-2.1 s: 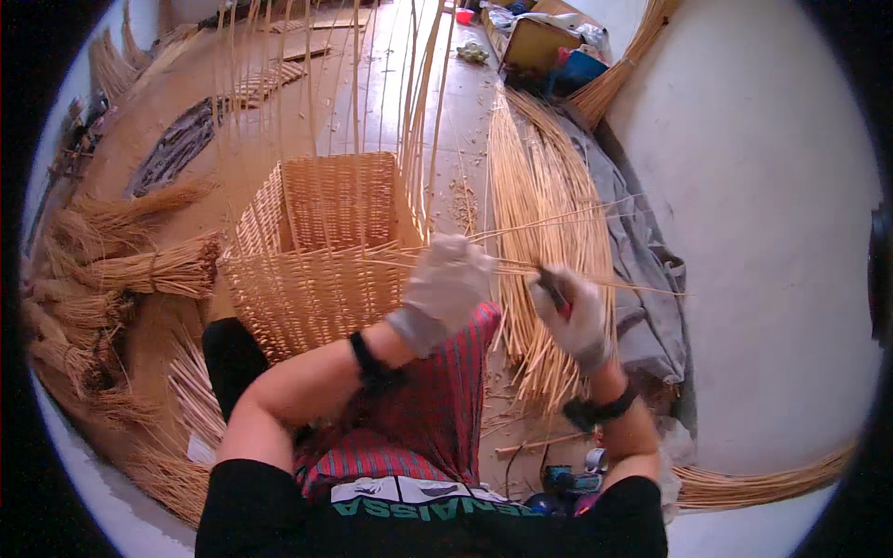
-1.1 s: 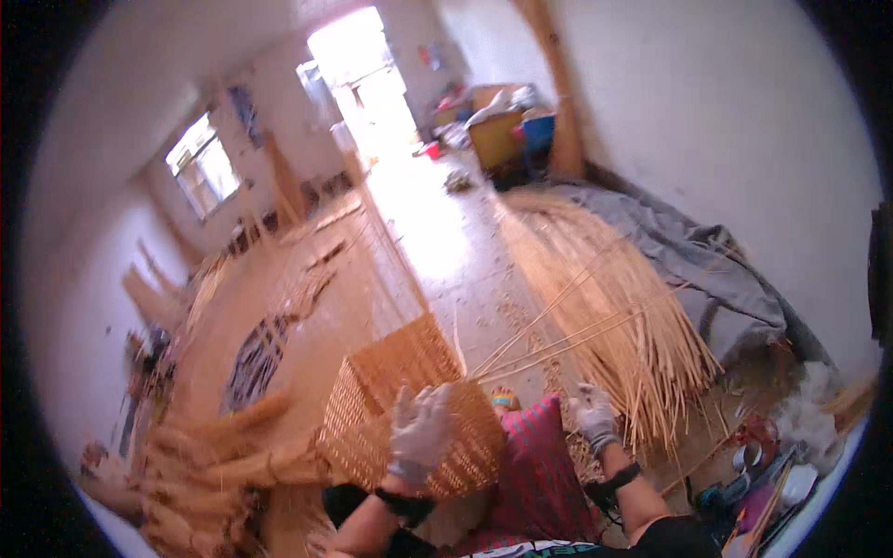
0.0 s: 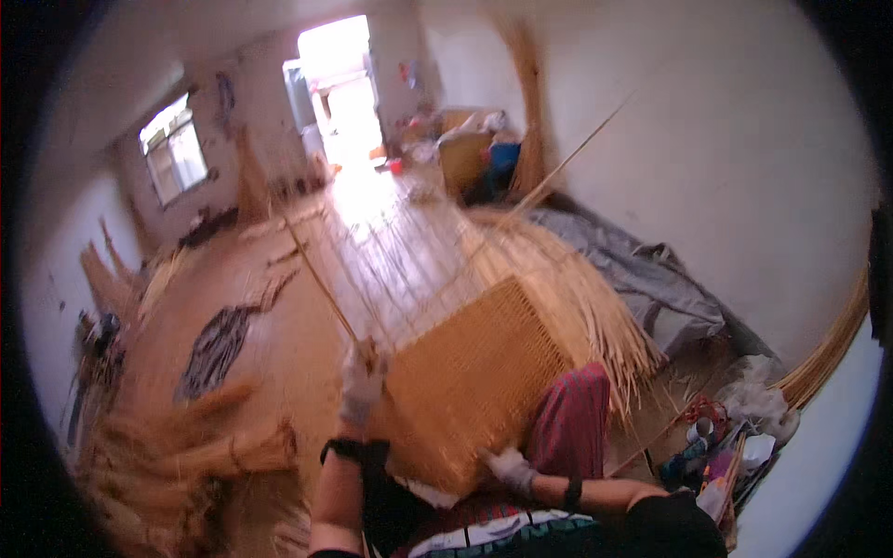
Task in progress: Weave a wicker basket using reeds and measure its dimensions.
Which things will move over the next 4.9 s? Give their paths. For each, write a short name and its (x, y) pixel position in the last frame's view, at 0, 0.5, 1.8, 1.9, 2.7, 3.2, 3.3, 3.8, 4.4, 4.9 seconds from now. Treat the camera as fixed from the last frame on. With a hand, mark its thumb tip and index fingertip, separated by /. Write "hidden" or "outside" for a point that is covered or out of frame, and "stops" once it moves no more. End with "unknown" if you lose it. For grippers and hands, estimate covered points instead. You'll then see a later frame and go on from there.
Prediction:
rectangular wicker basket: (467, 384) (428, 409) (439, 401) (441, 401) (443, 398) (443, 402) (440, 404) (422, 414) (431, 415) (437, 401)
left hand: (388, 354)/(371, 344) (330, 433)/(307, 418) (337, 433)/(324, 437) (337, 435)/(323, 438) (372, 432)/(346, 400) (394, 405)/(383, 372) (396, 404)/(390, 372) (417, 388)/(419, 355) (463, 354)/(466, 327) (327, 447)/(316, 449)
right hand: (479, 446)/(501, 451) (421, 470)/(426, 454) (367, 406)/(363, 403) (369, 398)/(368, 395) (319, 344)/(306, 310) (374, 323)/(360, 308) (427, 334)/(420, 323) (458, 301)/(458, 286) (514, 304)/(517, 293) (418, 367)/(412, 356)

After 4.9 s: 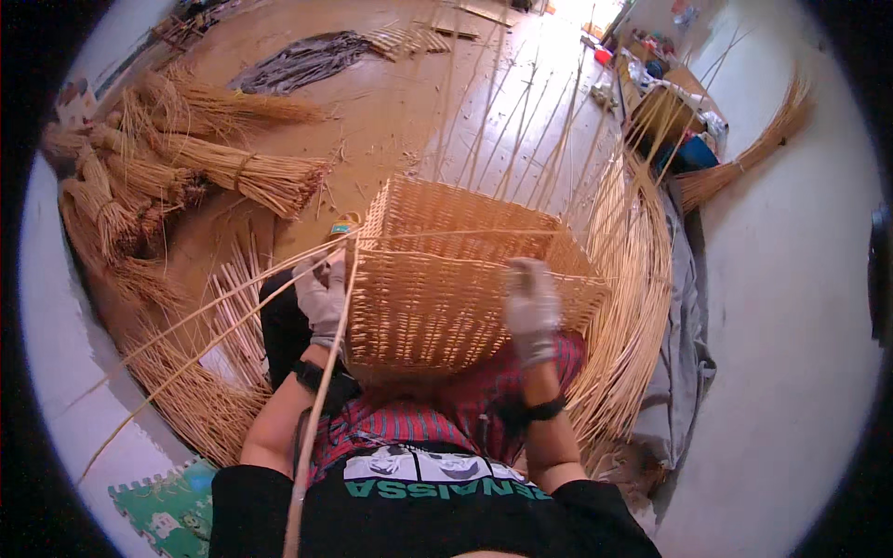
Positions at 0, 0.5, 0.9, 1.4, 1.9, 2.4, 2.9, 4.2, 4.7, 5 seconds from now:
rectangular wicker basket: (467, 276) (477, 271) (476, 273) (474, 274) (483, 275) (487, 280) (483, 274) (495, 274) (489, 277) (488, 277)
left hand: (342, 262)/(327, 254) (372, 279)/(367, 265) (364, 261)/(358, 247) (395, 256)/(394, 225) (390, 241)/(387, 236) (383, 253)/(369, 238) (415, 274)/(442, 242) (453, 288)/(475, 258) (389, 273)/(414, 235) (407, 274)/(434, 239)
right hand: (511, 273)/(516, 258) (327, 314)/(334, 306) (418, 277)/(414, 287) (458, 254)/(439, 263) (413, 159)/(425, 121) (504, 242)/(503, 236) (520, 204)/(539, 174) (523, 243)/(525, 226) (458, 174)/(457, 139) (526, 248)/(537, 232)

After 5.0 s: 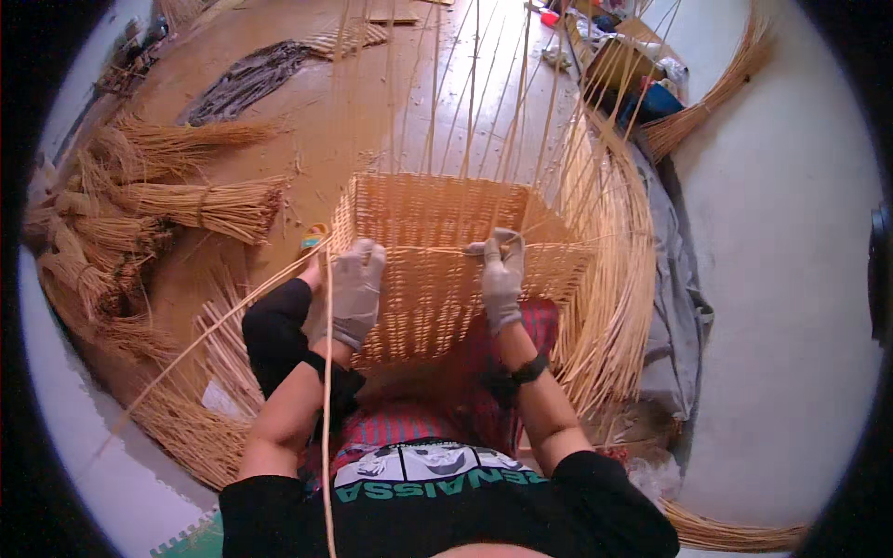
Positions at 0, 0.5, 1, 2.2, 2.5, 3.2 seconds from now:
left hand: (372, 280)/(391, 240) (456, 264)/(479, 230) (482, 273)/(503, 246) (332, 271)/(324, 262) (343, 256)/(334, 251) (405, 284)/(388, 250)
right hand: (487, 231)/(496, 212) (539, 241)/(540, 229) (529, 258)/(541, 236) (388, 307)/(379, 286) (404, 251)/(403, 236) (456, 237)/(460, 227)

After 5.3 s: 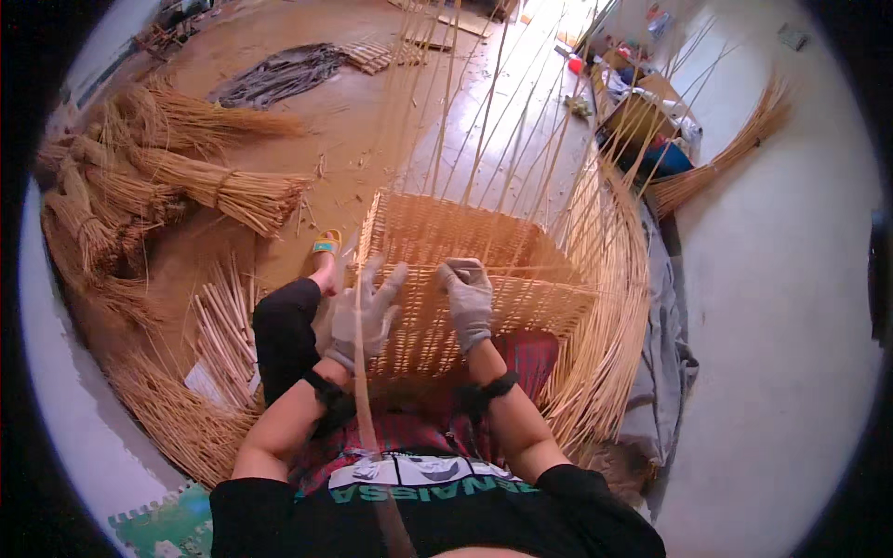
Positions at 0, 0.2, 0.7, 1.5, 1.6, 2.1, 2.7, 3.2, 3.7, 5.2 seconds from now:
rectangular wicker basket: (467, 286) (473, 286) (468, 282) (460, 276) (459, 275) (457, 277) (454, 274) (451, 276) (473, 273) (465, 266)
left hand: (387, 307)/(384, 275) (391, 298)/(404, 255) (445, 295)/(467, 258) (363, 283)/(348, 266) (370, 282)/(355, 261) (373, 268)/(369, 260) (416, 291)/(433, 255) (416, 282)/(438, 258) (410, 234)/(411, 192) (359, 321)/(368, 276)
right hand: (443, 263)/(448, 258) (434, 203)/(429, 176) (503, 229)/(508, 207) (311, 326)/(309, 312) (340, 328)/(326, 309) (422, 262)/(420, 253) (480, 237)/(484, 217) (480, 254)/(469, 248) (572, 261)/(587, 258) (446, 453)/(443, 451)

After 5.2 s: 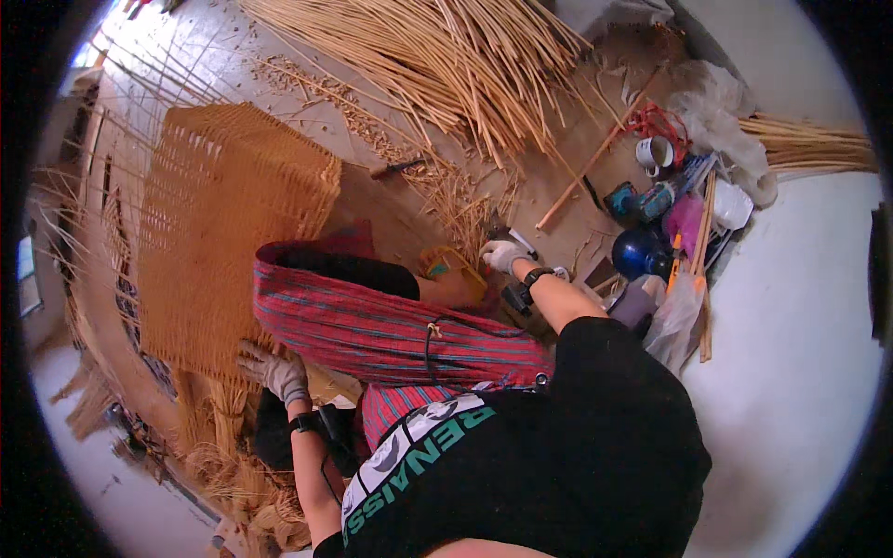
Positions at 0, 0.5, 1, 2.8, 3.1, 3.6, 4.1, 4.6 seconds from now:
red-handled pruning shears: (505, 234) (505, 234) (505, 234) (505, 234) (499, 234) (484, 208) (380, 306) (279, 366)
tape measure: (560, 275) (560, 275) hidden (281, 308) (290, 312) (352, 284) (362, 260) (341, 279)
left hand: (285, 346)/(240, 342) (266, 331)/(219, 328) (288, 338)/(244, 330) (251, 346)/(262, 339) (244, 338)/(254, 330) (304, 317)/(325, 309) (308, 313)/(318, 308) (291, 339)/(294, 332)
right hand: (482, 259)/(482, 255) (503, 297)/(501, 291) (542, 276)/(561, 262) (517, 232)/(525, 210) (521, 236)/(524, 219) (525, 170)/(530, 162) (420, 217)/(415, 205) (356, 269)/(345, 228)

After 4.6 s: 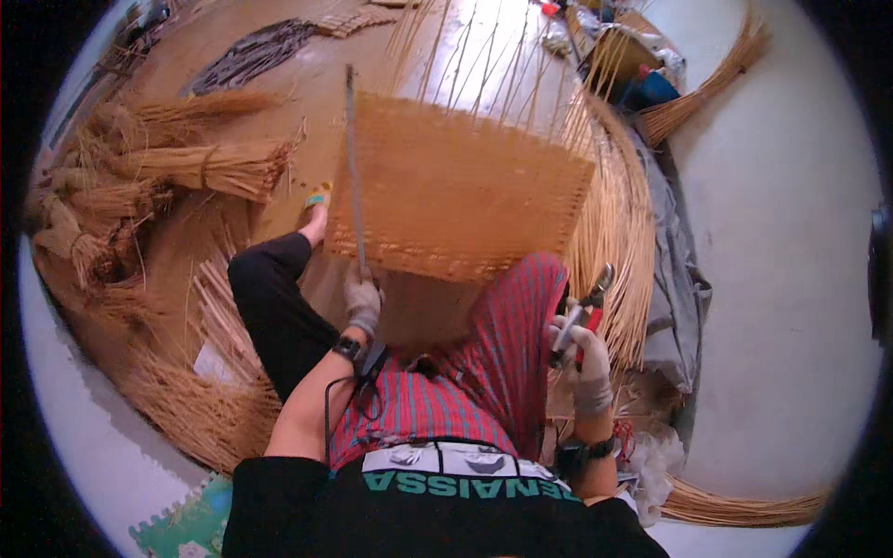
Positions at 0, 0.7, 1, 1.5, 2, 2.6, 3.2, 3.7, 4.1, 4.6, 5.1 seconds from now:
red-handled pruning shears: (587, 310) (403, 303) (405, 297) (428, 312) (586, 220) (578, 208) stops
tape measure: (368, 286) (383, 312) (383, 307) (354, 292) (399, 289) (410, 287) (418, 288) (420, 289) (422, 290) (443, 302) (453, 300)
left hand: (364, 265)/(369, 266) (377, 288)/(385, 291) (377, 284)/(386, 288) (352, 277)/(355, 273) (402, 279)/(406, 284) (411, 276)/(418, 280) (421, 278)/(428, 283) (420, 277)/(428, 283) (426, 276)/(428, 281) (449, 287)/(452, 293) (459, 285)/(463, 291)
right hand: (577, 326)/(572, 306) (414, 323)/(432, 309) (416, 318)/(432, 301) (434, 327)/(440, 301) (566, 215)/(564, 221) (552, 223)/(550, 232) (553, 217)/(552, 227) (553, 215)/(554, 222) (557, 218)/(557, 225) (549, 215)/(550, 219) (552, 216)/(561, 217)

